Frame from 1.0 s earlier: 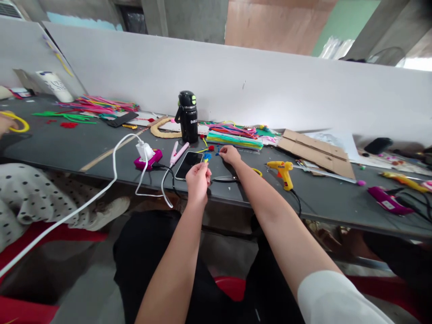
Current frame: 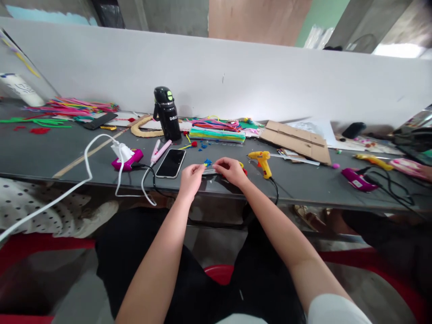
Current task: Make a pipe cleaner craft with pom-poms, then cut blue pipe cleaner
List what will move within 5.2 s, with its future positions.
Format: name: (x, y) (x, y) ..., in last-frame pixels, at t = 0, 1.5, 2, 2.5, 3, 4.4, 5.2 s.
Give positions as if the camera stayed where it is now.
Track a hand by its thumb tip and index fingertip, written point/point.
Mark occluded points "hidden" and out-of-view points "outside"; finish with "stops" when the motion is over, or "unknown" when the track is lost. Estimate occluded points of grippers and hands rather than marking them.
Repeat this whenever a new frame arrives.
left hand: (206, 165)/(206, 169) (209, 169)/(209, 172) (209, 169)/(209, 172) (211, 172)/(211, 173) (211, 172)/(211, 173) (207, 168)/(208, 169) (206, 168)/(208, 169)
right hand: (214, 167)/(214, 167) (213, 167)/(214, 169) (215, 166)/(215, 163) (215, 171)/(212, 168) (214, 171)/(211, 170) (220, 162)/(222, 163) (225, 156)/(228, 167)

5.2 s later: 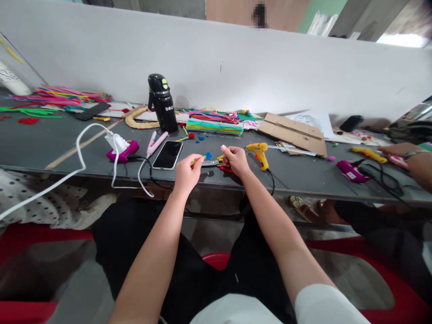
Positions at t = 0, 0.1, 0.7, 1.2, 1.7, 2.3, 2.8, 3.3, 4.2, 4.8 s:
yellow pipe cleaner stem with blue flower head: (207, 157) (206, 157) (206, 156) (206, 156) (209, 157) (210, 162) (211, 161) (211, 161) (189, 147) (205, 153)
left hand: (203, 159)/(205, 161) (203, 159)/(205, 161) (202, 159)/(204, 160) (202, 159)/(204, 160) (206, 161)/(207, 160) (210, 162)/(210, 163) (208, 161)/(208, 165) (208, 161)/(208, 167) (188, 148)/(192, 156) (205, 158)/(205, 162)
right hand: (222, 146)/(226, 158) (220, 149)/(222, 155) (220, 149)/(221, 155) (219, 152)/(222, 159) (214, 163)/(210, 151) (214, 161)/(213, 159) (217, 154)/(215, 151) (223, 145)/(224, 157) (224, 163)/(229, 169) (251, 155)/(255, 156)

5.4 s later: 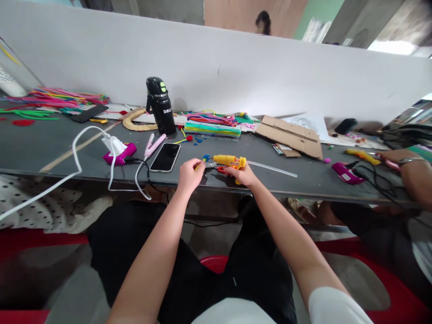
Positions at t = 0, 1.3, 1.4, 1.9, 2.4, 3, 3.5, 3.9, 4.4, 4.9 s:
yellow pipe cleaner stem with blue flower head: (205, 158) (206, 159) (206, 159) (206, 160) (202, 155) (198, 154) (199, 155) (193, 160) stops
yellow hot glue gun: (232, 162) (229, 163) (229, 163) (230, 162) (233, 160) (256, 153) stops
left hand: (205, 163)/(205, 168) (206, 164)/(206, 169) (206, 164)/(206, 168) (205, 163)/(206, 168) (201, 160)/(203, 164) (197, 160)/(200, 162) (198, 160)/(200, 163) (192, 163)/(194, 169) stops
right hand: (224, 168)/(224, 171) (222, 170)/(220, 167) (222, 170)/(220, 167) (222, 169)/(219, 167) (224, 165)/(223, 161) (248, 158)/(255, 160) (253, 163)/(255, 162) (200, 145)/(198, 144) (198, 143)/(198, 143) (205, 149)/(203, 148)

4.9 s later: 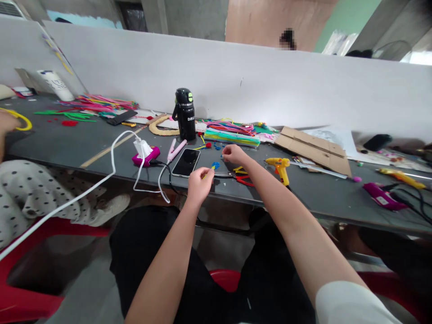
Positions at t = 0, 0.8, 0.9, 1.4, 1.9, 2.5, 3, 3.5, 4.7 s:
yellow pipe cleaner stem with blue flower head: (215, 167) (218, 167) (218, 166) (222, 171) (223, 172) (223, 172) (225, 172) (226, 175) (221, 170)
small blue pipe cleaner piece: (222, 157) (231, 155) (231, 156) (227, 170) (227, 171) (227, 171) (229, 171) hidden hidden
left hand: (215, 171)/(215, 176) (219, 171)/(219, 176) (219, 171)/(219, 176) (221, 174)/(221, 179) (223, 175)/(221, 181) (224, 175)/(222, 182) (224, 175)/(222, 182) (228, 178)/(224, 184) (221, 174)/(220, 180)
right hand: (224, 157)/(222, 156) (233, 156)/(231, 157) (232, 157)/(231, 158) (229, 171)/(228, 172) (228, 172)/(229, 173) (228, 172)/(229, 173) (230, 171)/(231, 168) (231, 175)/(228, 170) (232, 155)/(228, 153)

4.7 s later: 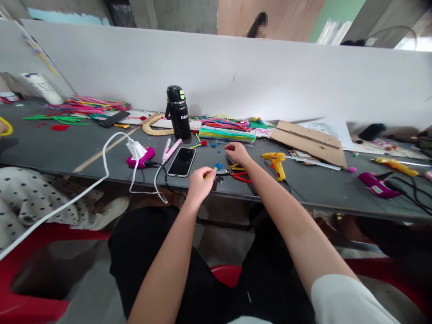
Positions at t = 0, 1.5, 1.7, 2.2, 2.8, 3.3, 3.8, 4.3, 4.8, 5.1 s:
yellow pipe cleaner stem with blue flower head: (217, 167) (216, 164) (218, 164) (207, 159) (209, 161) (221, 165) (222, 166) stops
small blue pipe cleaner piece: hidden hidden hidden hidden (219, 157) (230, 164) (226, 164) (224, 165) hidden hidden
left hand: (216, 171)/(216, 177) (216, 169)/(216, 174) (217, 168)/(217, 175) (207, 164)/(209, 168) (209, 166)/(211, 170) (219, 168)/(220, 174) (221, 169)/(220, 176) stops
right hand: (227, 152)/(224, 150) (226, 152)/(225, 153) (227, 154)/(227, 154) (226, 151)/(221, 145) (219, 157)/(218, 158) (231, 167)/(230, 163) (228, 164)/(227, 164) (226, 166)/(226, 166) (227, 169)/(222, 162) (229, 171)/(224, 165)

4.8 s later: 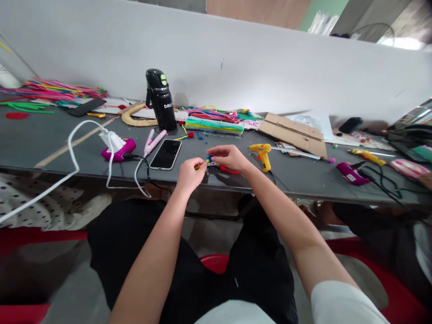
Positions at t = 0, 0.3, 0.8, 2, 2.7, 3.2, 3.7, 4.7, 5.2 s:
yellow pipe cleaner stem with blue flower head: (208, 159) (209, 161) (209, 163) (209, 164) (210, 163) (213, 161) (223, 166) (226, 174) (227, 174)
left hand: (208, 163)/(208, 168) (209, 164)/(209, 169) (209, 165)/(209, 170) (211, 165)/(210, 170) (211, 165)/(210, 170) (212, 164)/(210, 171) (219, 168)/(216, 173) (222, 174)/(219, 176) (222, 174)/(219, 177)
right hand: (213, 161)/(208, 154) (214, 163)/(209, 157) (214, 164)/(212, 160) (212, 162)/(209, 160) (213, 159)/(210, 159) (222, 156)/(219, 156) (237, 170)/(235, 172) (232, 172)/(230, 173) (234, 167)/(234, 170)

